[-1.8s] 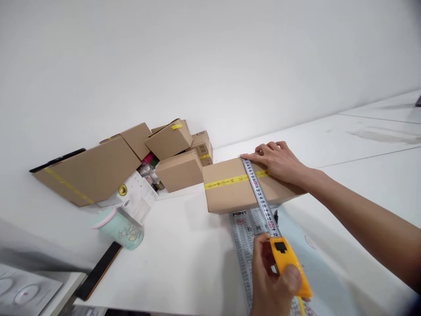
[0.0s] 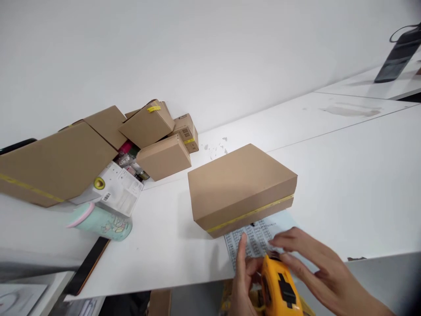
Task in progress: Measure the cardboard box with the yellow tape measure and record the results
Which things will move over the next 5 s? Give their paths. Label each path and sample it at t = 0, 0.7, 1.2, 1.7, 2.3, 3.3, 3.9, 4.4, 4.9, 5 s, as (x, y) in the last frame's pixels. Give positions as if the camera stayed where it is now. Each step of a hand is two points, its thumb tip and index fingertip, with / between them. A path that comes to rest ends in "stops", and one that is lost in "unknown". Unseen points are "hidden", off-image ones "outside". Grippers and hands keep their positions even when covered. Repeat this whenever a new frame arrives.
yellow tape measure: (280, 288) (205, 228) (210, 199) (201, 197) (226, 152) stops
flat cardboard box with yellow tape stripe: (241, 189) (236, 180) (229, 158) (232, 163) stops
black and clear pen: (256, 191) (256, 191) (256, 191) (256, 191) (278, 209) (268, 172) (260, 175) stops
left hand: (283, 299)/(238, 235) (205, 234)/(185, 201) (214, 199)/(191, 180) (206, 197)/(186, 182) (231, 155)/(228, 141) (265, 234)/(260, 205) stops
right hand: (285, 258)/(274, 249) (272, 188)/(263, 167) (260, 163)/(251, 149) (270, 162)/(273, 166) (262, 208)/(266, 208) (257, 179)/(264, 187) (253, 186)/(257, 188) (256, 189)/(262, 192) stops

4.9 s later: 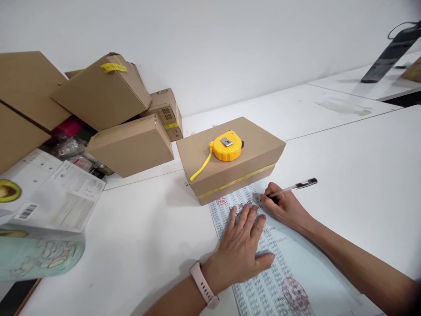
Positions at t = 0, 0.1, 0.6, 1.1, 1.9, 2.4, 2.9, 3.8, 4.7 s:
black and clear pen: (289, 189) (289, 188) (289, 187) (289, 188) (289, 187) (290, 186) (290, 187) (294, 185) (271, 212)
right hand: (260, 196)/(269, 201) (260, 196)/(269, 201) (261, 195)/(269, 199) (261, 195)/(270, 199) (262, 193)/(270, 198) (263, 194)/(271, 198) (264, 194)/(272, 198) (266, 191)/(274, 196) (296, 182)/(285, 176)

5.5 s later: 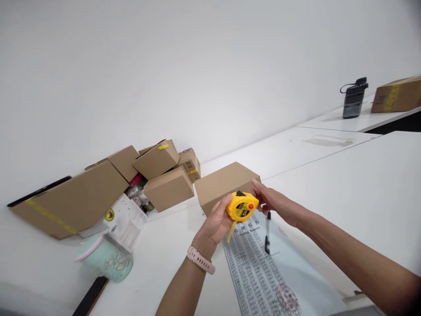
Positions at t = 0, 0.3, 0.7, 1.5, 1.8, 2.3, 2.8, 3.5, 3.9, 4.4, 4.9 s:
yellow tape measure: (242, 207) (235, 214) (201, 204) (186, 199) (188, 199) (188, 199) (186, 200) (214, 236) (208, 241) (226, 252) (228, 222)
left hand: (234, 194)/(243, 196) (225, 199)/(233, 206) (192, 192)/(198, 196) (182, 187)/(185, 193) (184, 188)/(187, 193) (183, 188)/(188, 194) (184, 189)/(188, 193) (208, 228)/(219, 210) (205, 237)/(205, 223) (226, 242)/(223, 230) (219, 204)/(229, 208)
right hand: (251, 179)/(256, 203) (232, 196)/(253, 215) (232, 167)/(245, 176) (236, 168)/(244, 171) (237, 167)/(243, 174) (238, 167)/(244, 173) (238, 167)/(244, 174) (226, 157)/(235, 162) (255, 162)/(252, 169) (262, 190)/(251, 194) (268, 192)/(262, 197)

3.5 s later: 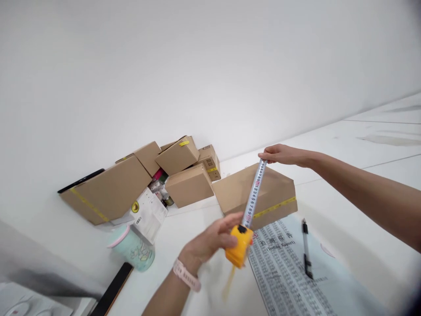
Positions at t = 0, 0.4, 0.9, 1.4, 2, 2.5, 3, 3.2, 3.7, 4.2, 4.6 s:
yellow tape measure: (239, 245) (233, 250) (256, 265) (260, 232) (254, 210) (258, 216) (268, 240) (267, 240) (268, 240) (223, 243) (214, 216)
left hand: (240, 244)/(249, 220) (234, 251)/(231, 232) (259, 261)/(251, 242) (252, 215)/(262, 219) (249, 194)/(256, 201) (254, 198)/(261, 204) (257, 222)/(269, 225) (256, 219)/(267, 224) (256, 220)/(268, 224) (224, 240)/(217, 223) (212, 211)/(213, 204)
right hand: (257, 157)/(268, 163) (295, 164)/(288, 172) (302, 199)/(285, 202) (309, 202)/(299, 206) (313, 186)/(304, 186) (243, 176)/(235, 174) (243, 175)/(236, 175) (243, 175)/(236, 174) (240, 172)/(237, 177) (281, 156)/(277, 153) (270, 175)/(269, 170)

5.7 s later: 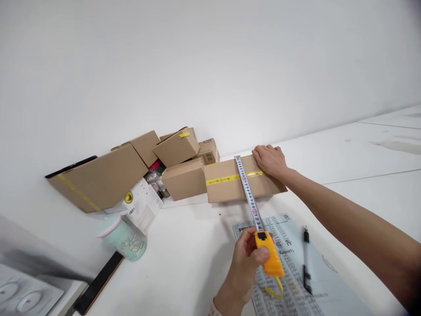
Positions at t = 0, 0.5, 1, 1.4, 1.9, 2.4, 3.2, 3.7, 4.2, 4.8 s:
yellow tape measure: (268, 253) (268, 251) (267, 250) (262, 250) outside outside (233, 187) stops
flat cardboard box with yellow tape stripe: (244, 178) (245, 178) (245, 179) (244, 181) (247, 197) stops
black and clear pen: (307, 260) (307, 260) (307, 260) (307, 260) (307, 260) (307, 260) (316, 258) (311, 251) (350, 250) (319, 230)
left hand: (269, 250)/(267, 233) (269, 247)/(267, 232) (272, 249)/(266, 230) (263, 253)/(256, 228) outside/(275, 292) unknown
right hand: (255, 151)/(254, 157) (249, 159)/(234, 157) (248, 158)/(234, 157) (248, 160)/(240, 152) (279, 194)/(269, 184) (322, 239)/(314, 244) (312, 245)/(301, 243) (305, 245)/(307, 244) (301, 233)/(302, 237) (282, 231)/(290, 238)

